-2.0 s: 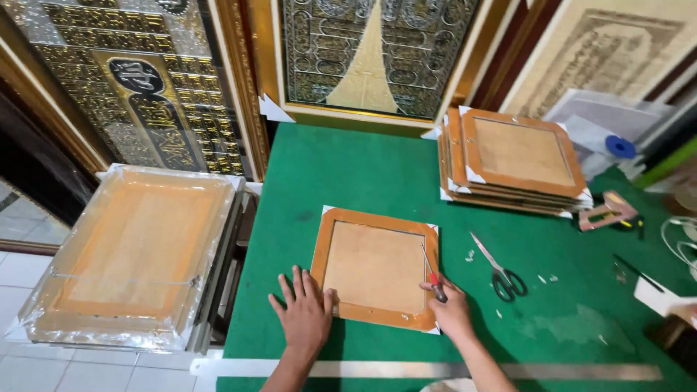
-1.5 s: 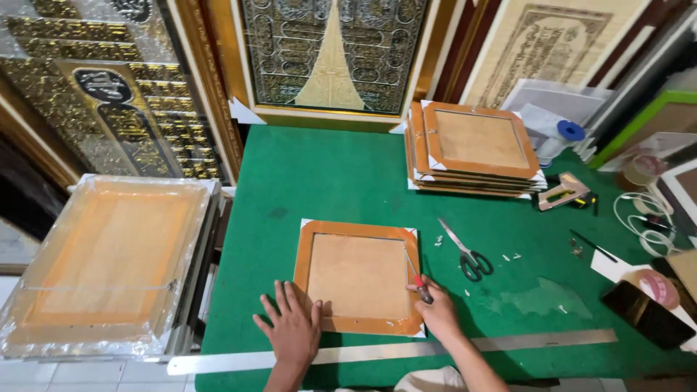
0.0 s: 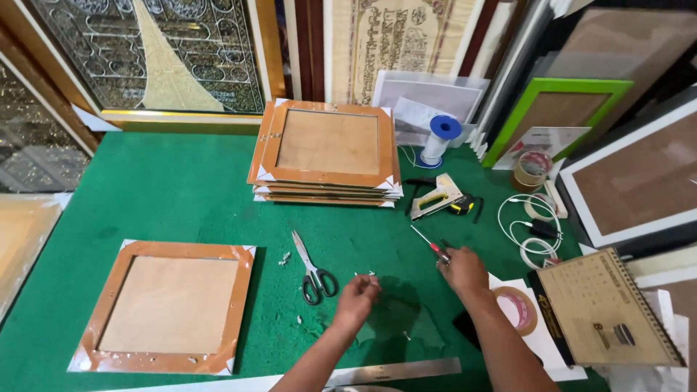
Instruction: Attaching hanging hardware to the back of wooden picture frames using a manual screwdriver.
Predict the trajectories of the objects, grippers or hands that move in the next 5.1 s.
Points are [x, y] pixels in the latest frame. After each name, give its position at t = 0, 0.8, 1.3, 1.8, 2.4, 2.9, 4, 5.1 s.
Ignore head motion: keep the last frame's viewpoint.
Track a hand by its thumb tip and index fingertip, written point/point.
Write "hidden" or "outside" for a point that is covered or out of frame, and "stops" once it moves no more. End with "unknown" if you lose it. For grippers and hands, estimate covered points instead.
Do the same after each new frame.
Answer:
red and black screwdriver: [435, 247] [380, 291] [337, 280] [200, 327] [171, 339] [151, 336] [109, 378] [116, 372]
small metal hanger: hidden [345, 283] [286, 312] [185, 358] [163, 373] [148, 369] [143, 351] [152, 355]
left hand: [376, 282]/[379, 281] [346, 282]/[346, 278] [284, 312]/[283, 317] [175, 364]/[178, 366] [159, 373]/[160, 377] [147, 377]/[152, 366] [141, 358]/[142, 352] [147, 359]/[153, 351]
right hand: [440, 262]/[445, 262] [385, 306]/[396, 307] [331, 303]/[329, 298] [196, 357]/[197, 351] [165, 372]/[170, 366] [150, 375]/[160, 352] [130, 386]/[128, 363] [139, 364]/[123, 371]

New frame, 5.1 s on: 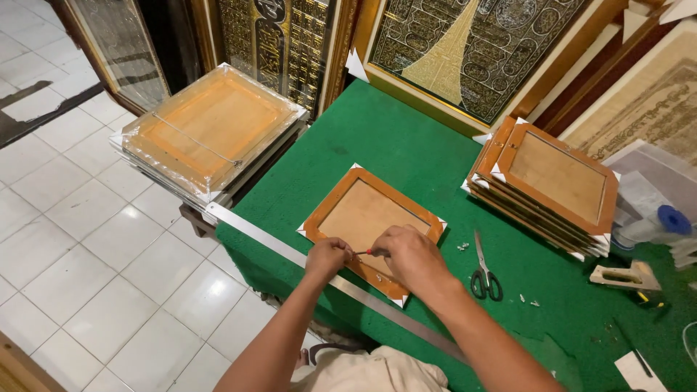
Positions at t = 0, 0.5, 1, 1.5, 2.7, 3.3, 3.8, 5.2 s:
left hand: [351, 255]/[353, 253] [354, 254]/[355, 253] [352, 255]/[352, 254] [348, 255]/[350, 256] [355, 267]/[346, 266] [350, 262]/[344, 264] stops
right hand: [389, 255]/[375, 254] [386, 254]/[376, 249] [381, 249]/[372, 249] [374, 245]/[367, 248] [369, 242]/[368, 250] [375, 243]/[371, 249] [374, 232]/[365, 241] [379, 236]/[373, 248]

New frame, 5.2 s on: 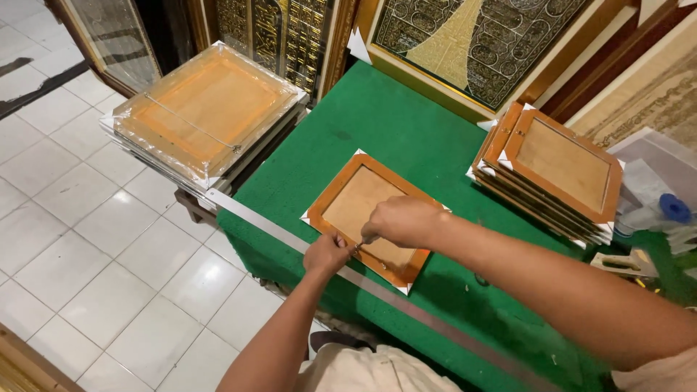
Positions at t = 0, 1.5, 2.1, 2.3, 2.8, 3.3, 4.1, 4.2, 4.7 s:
right hand: [386, 228]/[379, 240] [370, 224]/[375, 235] [366, 235]/[371, 236] [367, 229]/[374, 228] [368, 228]/[373, 236] [384, 230]/[379, 237] [363, 228]/[362, 232] [364, 231]/[368, 233] [369, 238]/[373, 243]

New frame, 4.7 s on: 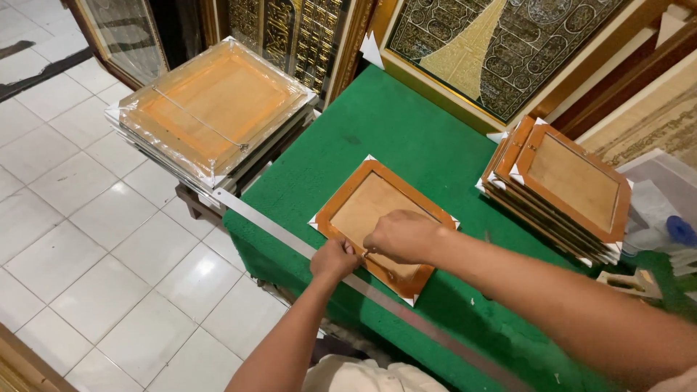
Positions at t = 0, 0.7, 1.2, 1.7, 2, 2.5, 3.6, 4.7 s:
orange wooden picture frame: [383, 226] [383, 226] [383, 226] [383, 226] [387, 230] [385, 212] stops
red and black screwdriver: [370, 249] [371, 247] [373, 247] [375, 198] [434, 187] [410, 255] [569, 347] [589, 316]
small metal hanger: [363, 257] [362, 255] [365, 255] [365, 254] [365, 254] [344, 195] [359, 180] [359, 180]
left hand: [359, 261]/[353, 262] [362, 261]/[354, 259] [360, 260]/[354, 260] [364, 259]/[358, 257] [389, 279]/[367, 261] [351, 207]/[339, 196] [487, 317]/[497, 283] [558, 317]/[549, 314]
right hand: [380, 246]/[384, 251] [377, 241]/[380, 248] [387, 244]/[391, 250] [398, 187]/[395, 196] [437, 203]/[440, 213] [412, 273]/[411, 273] [559, 355]/[552, 362] [576, 326]/[573, 326]

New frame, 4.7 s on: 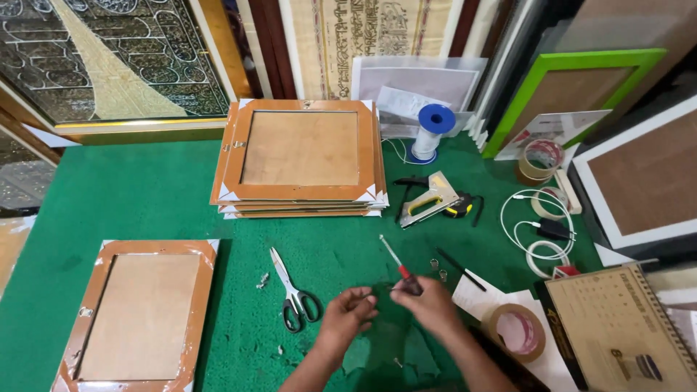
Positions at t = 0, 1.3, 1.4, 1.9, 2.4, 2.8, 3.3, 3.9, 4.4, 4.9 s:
red and black screwdriver: [403, 271] [244, 322] [226, 330] [180, 352] [162, 371] outside outside outside outside outside
small metal hanger: hidden [221, 356] [210, 359] [163, 387] outside outside outside [117, 381] [131, 373] [127, 380]
left hand: [373, 298]/[372, 293] [219, 358]/[220, 359] [209, 363]/[211, 363] outside outside outside outside [116, 387]/[122, 380] [124, 377]/[132, 366] [118, 386]/[127, 375]
right hand: [394, 294]/[396, 291] [233, 349]/[233, 344] [217, 356]/[216, 354] [169, 382]/[172, 376] outside outside/[135, 385] outside outside outside [90, 388]/outside

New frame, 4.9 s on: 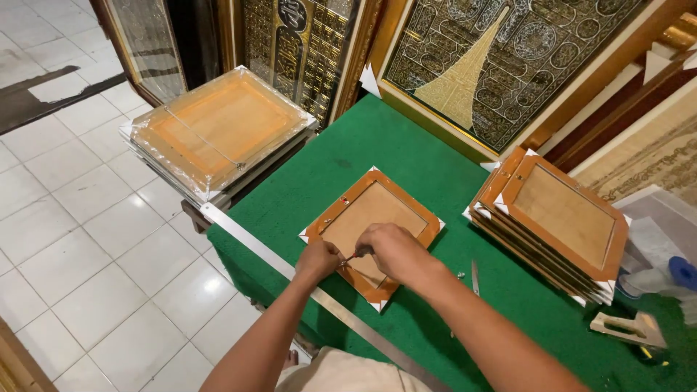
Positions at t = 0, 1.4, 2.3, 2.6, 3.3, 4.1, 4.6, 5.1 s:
right hand: [373, 252]/[363, 255] [372, 244]/[362, 251] [361, 254]/[371, 256] [374, 248]/[361, 257] [363, 251]/[363, 257] [353, 238]/[363, 249] [365, 252]/[357, 255] [367, 241]/[358, 244]

